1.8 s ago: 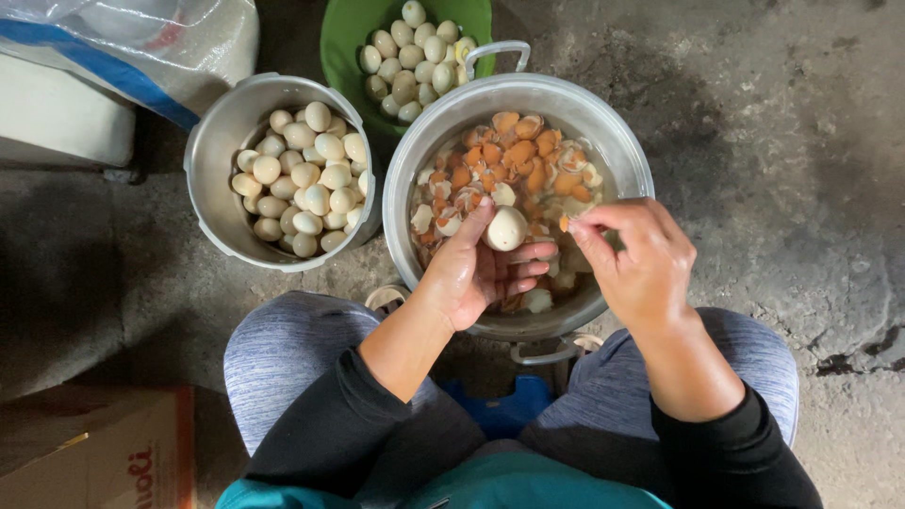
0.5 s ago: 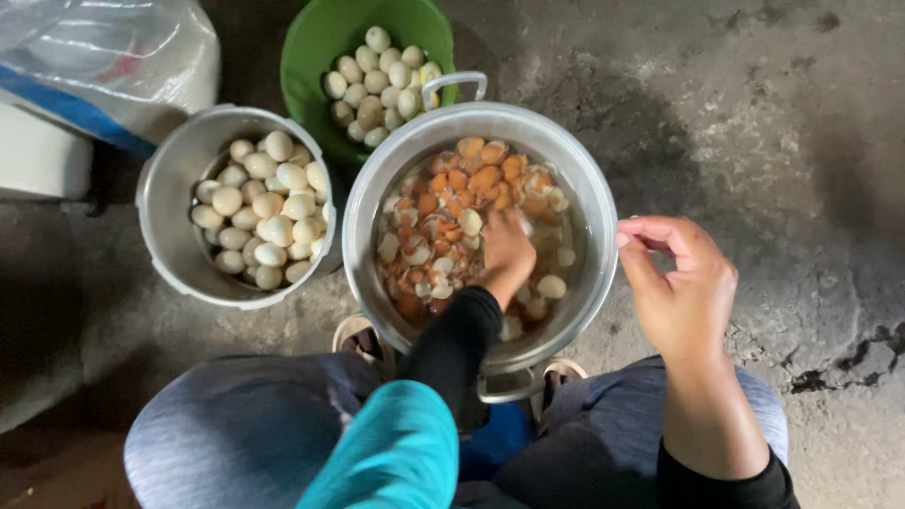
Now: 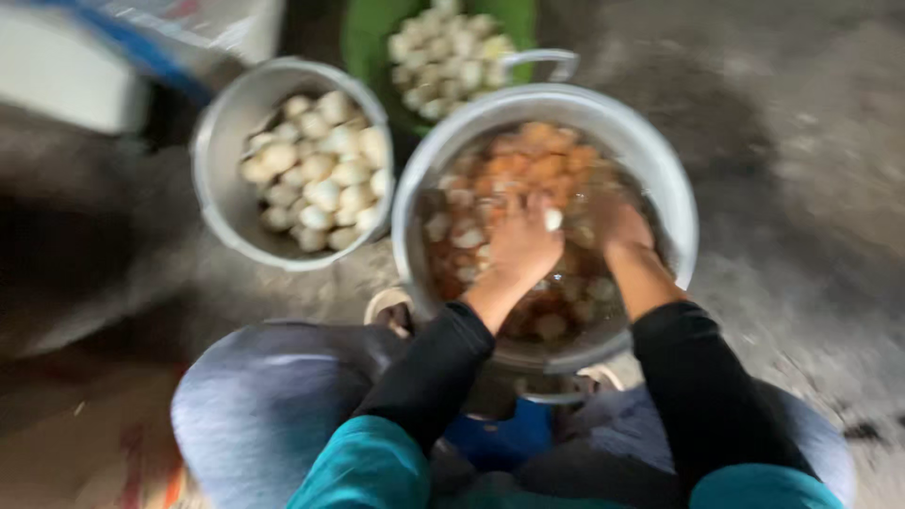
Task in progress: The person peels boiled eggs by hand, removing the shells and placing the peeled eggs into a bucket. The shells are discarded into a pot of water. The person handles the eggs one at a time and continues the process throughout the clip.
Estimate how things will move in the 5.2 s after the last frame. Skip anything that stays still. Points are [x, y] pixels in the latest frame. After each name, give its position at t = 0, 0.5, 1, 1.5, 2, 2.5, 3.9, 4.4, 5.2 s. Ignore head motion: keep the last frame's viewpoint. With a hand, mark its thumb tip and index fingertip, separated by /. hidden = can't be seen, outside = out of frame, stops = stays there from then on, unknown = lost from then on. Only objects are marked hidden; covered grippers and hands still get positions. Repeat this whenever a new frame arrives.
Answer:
left hand: [556, 227]/[541, 189] [375, 129]/[317, 108] [555, 214]/[548, 186] [528, 305]/[525, 252] [511, 289]/[502, 237] [507, 264]/[503, 210] [519, 293]/[531, 242] [520, 287]/[528, 238] [534, 304]/[531, 253]
right hand: [602, 209]/[601, 201] [582, 213]/[597, 185] [485, 249]/[492, 222] [491, 287]/[479, 250] [467, 302]/[477, 285] [526, 296]/[541, 244] [519, 312]/[560, 288] [521, 310]/[560, 320] [554, 306]/[572, 265]

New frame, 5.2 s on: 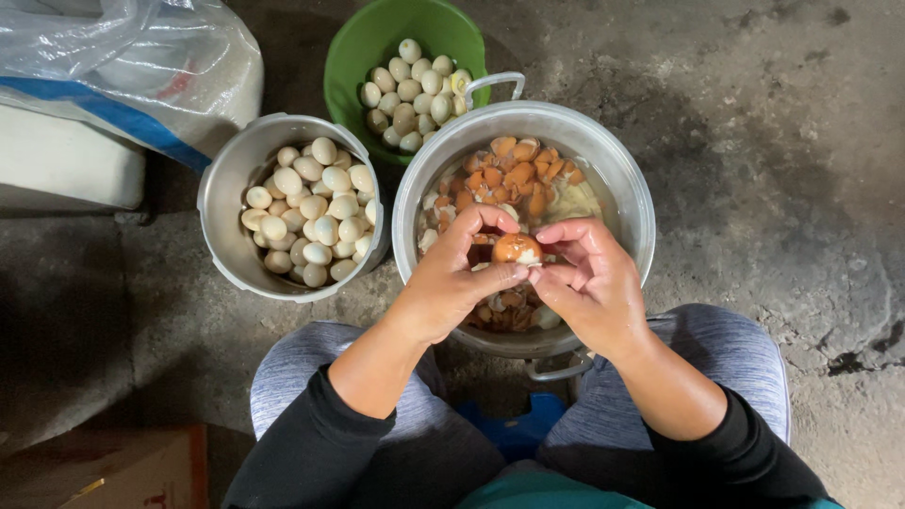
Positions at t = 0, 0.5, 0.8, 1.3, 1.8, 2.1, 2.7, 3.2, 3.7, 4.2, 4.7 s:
boiled egg: [516, 252] [518, 253] [520, 249] [525, 253] [510, 250] [511, 255] [513, 256] [514, 253] [480, 223] [500, 236] [500, 234]
cracked eggshell piece: hidden hidden hidden hidden [552, 256] [554, 261] [567, 245] hidden hidden hidden hidden
left hand: [523, 271]/[513, 231] [528, 272]/[518, 232] [517, 254]/[511, 221] [513, 246]/[521, 225] [488, 222]/[510, 219] [514, 241]/[523, 231] [507, 236]/[521, 225] [503, 229]/[518, 224] [457, 206]/[490, 207] [479, 216]/[505, 226] [482, 213]/[513, 223]
right hand: [540, 276]/[549, 238] [545, 275]/[548, 238] [566, 245]/[552, 226] [546, 266]/[540, 224] [564, 251]/[555, 235] [566, 251]/[557, 240] [544, 264]/[539, 224] [525, 279]/[530, 226] [545, 276]/[553, 225] [497, 267]/[517, 244] [512, 261]/[517, 252]

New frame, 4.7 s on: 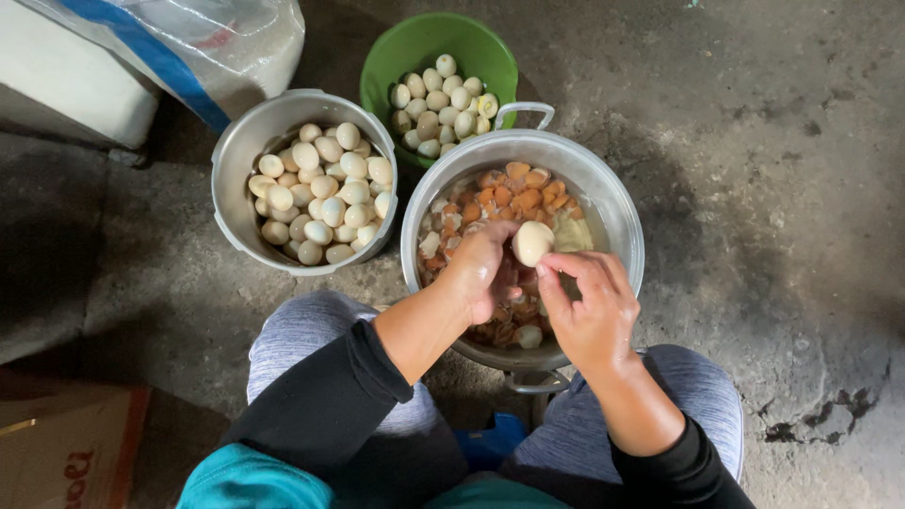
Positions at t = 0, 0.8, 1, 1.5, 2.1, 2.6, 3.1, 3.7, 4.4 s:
boiled egg: [533, 243] [508, 241] [486, 236] [424, 222] [325, 200] [285, 195] [296, 185] hidden hidden
left hand: [515, 223]/[542, 238] [523, 244]/[511, 234] [535, 257]/[537, 242] [545, 269]/[533, 256] [321, 180]/[323, 170] [302, 195]/[285, 177] [303, 199]/[285, 173] [348, 170]/[350, 147] [524, 292]/[518, 238]
right hand: [543, 268]/[553, 260] [568, 330]/[559, 316] [592, 319]/[597, 314] [585, 247]/[588, 254] [503, 239]/[503, 222] [551, 316]/[534, 315] [536, 235]/[530, 224] [472, 295]/[483, 291] [553, 263]/[541, 254]

